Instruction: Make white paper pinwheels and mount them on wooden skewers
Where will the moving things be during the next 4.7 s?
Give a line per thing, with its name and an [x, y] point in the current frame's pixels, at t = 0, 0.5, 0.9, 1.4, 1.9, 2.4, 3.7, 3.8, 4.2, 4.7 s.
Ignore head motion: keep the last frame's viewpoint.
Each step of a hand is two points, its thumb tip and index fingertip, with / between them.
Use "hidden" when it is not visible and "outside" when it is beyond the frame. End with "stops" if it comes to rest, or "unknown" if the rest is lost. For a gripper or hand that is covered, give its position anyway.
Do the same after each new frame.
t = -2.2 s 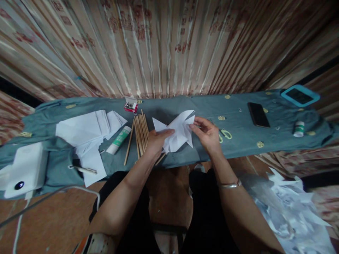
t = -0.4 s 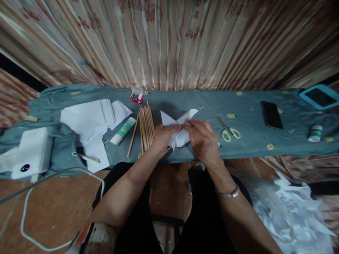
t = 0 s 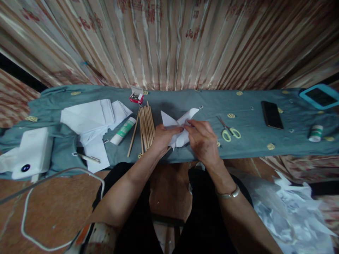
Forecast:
white paper pinwheel: [181, 126] [185, 129] [188, 134] [194, 130] [196, 133] [193, 136] [192, 138] [191, 138] [190, 138] [193, 130]
left hand: [187, 129]/[181, 125] [186, 131]/[181, 126] [190, 135]/[184, 131] [180, 123]/[178, 112] [185, 139]/[186, 138] [189, 139]/[187, 139] [189, 138]/[188, 140] [189, 138]/[187, 139] [188, 138]/[186, 139] [191, 132]/[185, 122]
right hand: [190, 131]/[181, 127] [199, 125]/[202, 116] [189, 136]/[192, 124] [194, 130]/[196, 124] [197, 134]/[199, 126] [194, 137]/[194, 125] [194, 141]/[191, 128] [194, 141]/[191, 127] [192, 141]/[190, 128] [196, 130]/[196, 124]

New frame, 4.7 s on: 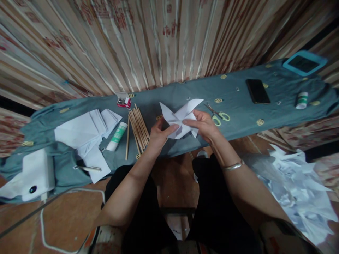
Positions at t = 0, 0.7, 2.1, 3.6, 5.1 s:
white paper pinwheel: [181, 123] [174, 123] [162, 118] [169, 121] [169, 121]
left hand: [179, 125]/[173, 117] [174, 125]/[173, 126] [163, 120]/[158, 118] [171, 122]/[169, 121] [170, 123]/[169, 123]
right hand: [182, 122]/[182, 116] [174, 125]/[179, 119] [185, 127]/[181, 125] [172, 123]/[172, 122] [170, 122]/[173, 123]

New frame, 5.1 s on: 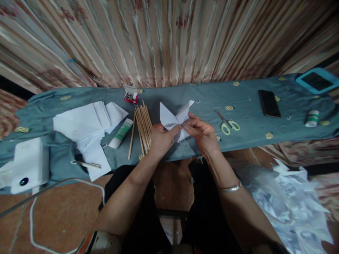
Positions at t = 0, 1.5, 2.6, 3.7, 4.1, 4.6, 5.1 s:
right hand: [182, 126]/[184, 127] [184, 128]/[185, 127] [184, 128]/[185, 129] [184, 127]/[188, 117] [184, 127]/[189, 117] [183, 126]/[189, 118] [180, 125]/[186, 120]

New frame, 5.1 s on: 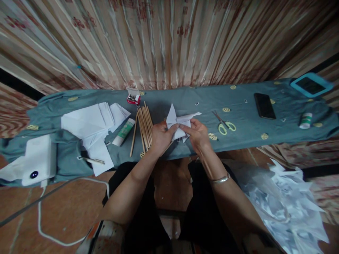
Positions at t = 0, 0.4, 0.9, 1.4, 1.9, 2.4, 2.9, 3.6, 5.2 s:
white paper pinwheel: [178, 124] [179, 125] [181, 125] [181, 127] [183, 130] [216, 127] [202, 146] [213, 154] [196, 139]
wooden skewer: [167, 148] [167, 148] [167, 148] [167, 148] [173, 140] [177, 133] [194, 133] [203, 140] hidden
metal thumbtack: hidden [179, 126] [182, 126] [182, 128] [184, 131] [216, 127] hidden hidden hidden
left hand: [178, 124]/[178, 127] [179, 125]/[178, 128] [182, 128]/[180, 126] [182, 130]/[181, 128] [185, 132]/[182, 130] [179, 133]/[180, 128] [194, 139]/[194, 136] [201, 147]/[195, 151] unknown
right hand: [179, 125]/[185, 120] [180, 125]/[186, 121] [183, 126]/[190, 120] [183, 129]/[186, 123] [183, 131]/[188, 125] [218, 129]/[222, 122] [206, 147]/[208, 140] [223, 155]/[228, 149] [200, 141]/[197, 134]

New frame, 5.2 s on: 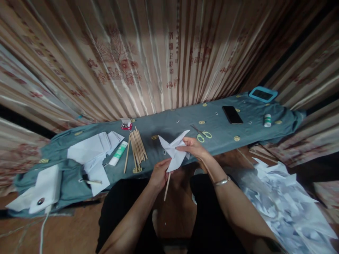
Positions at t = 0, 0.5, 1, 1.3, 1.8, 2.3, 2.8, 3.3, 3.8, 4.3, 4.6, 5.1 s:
white paper pinwheel: [174, 149] [167, 156] [166, 157] [167, 157] [167, 157] [165, 157] [165, 157] [165, 157] [170, 146] [174, 147] stops
wooden skewer: hidden [168, 185] [170, 186] [172, 186] [172, 184] [170, 185] [169, 184] [170, 184] [173, 174] stops
metal thumbtack: hidden hidden hidden hidden hidden hidden [165, 157] [165, 157] [170, 146] [174, 147] stops
right hand: [176, 150]/[176, 145] [167, 158]/[169, 152] [168, 158]/[170, 153] [167, 159]/[169, 154] [168, 157]/[169, 154] [167, 158]/[169, 153] [177, 150]/[178, 144] [165, 190]/[171, 197] [168, 181]/[172, 186] [187, 157]/[184, 155] [187, 156]/[186, 155] [179, 161]/[180, 160]

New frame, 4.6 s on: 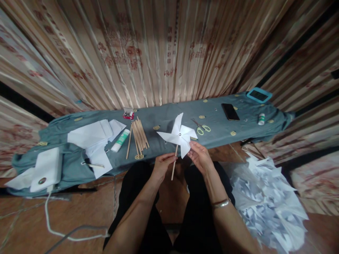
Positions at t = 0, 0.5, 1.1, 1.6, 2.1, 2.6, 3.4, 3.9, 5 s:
right hand: [189, 143]/[188, 143] [182, 147]/[182, 148] [195, 142]/[195, 141] [187, 146]/[187, 147] [179, 151]/[181, 155] [180, 150]/[182, 157] [195, 145]/[196, 146] [185, 148]/[186, 151] [181, 149]/[180, 150]

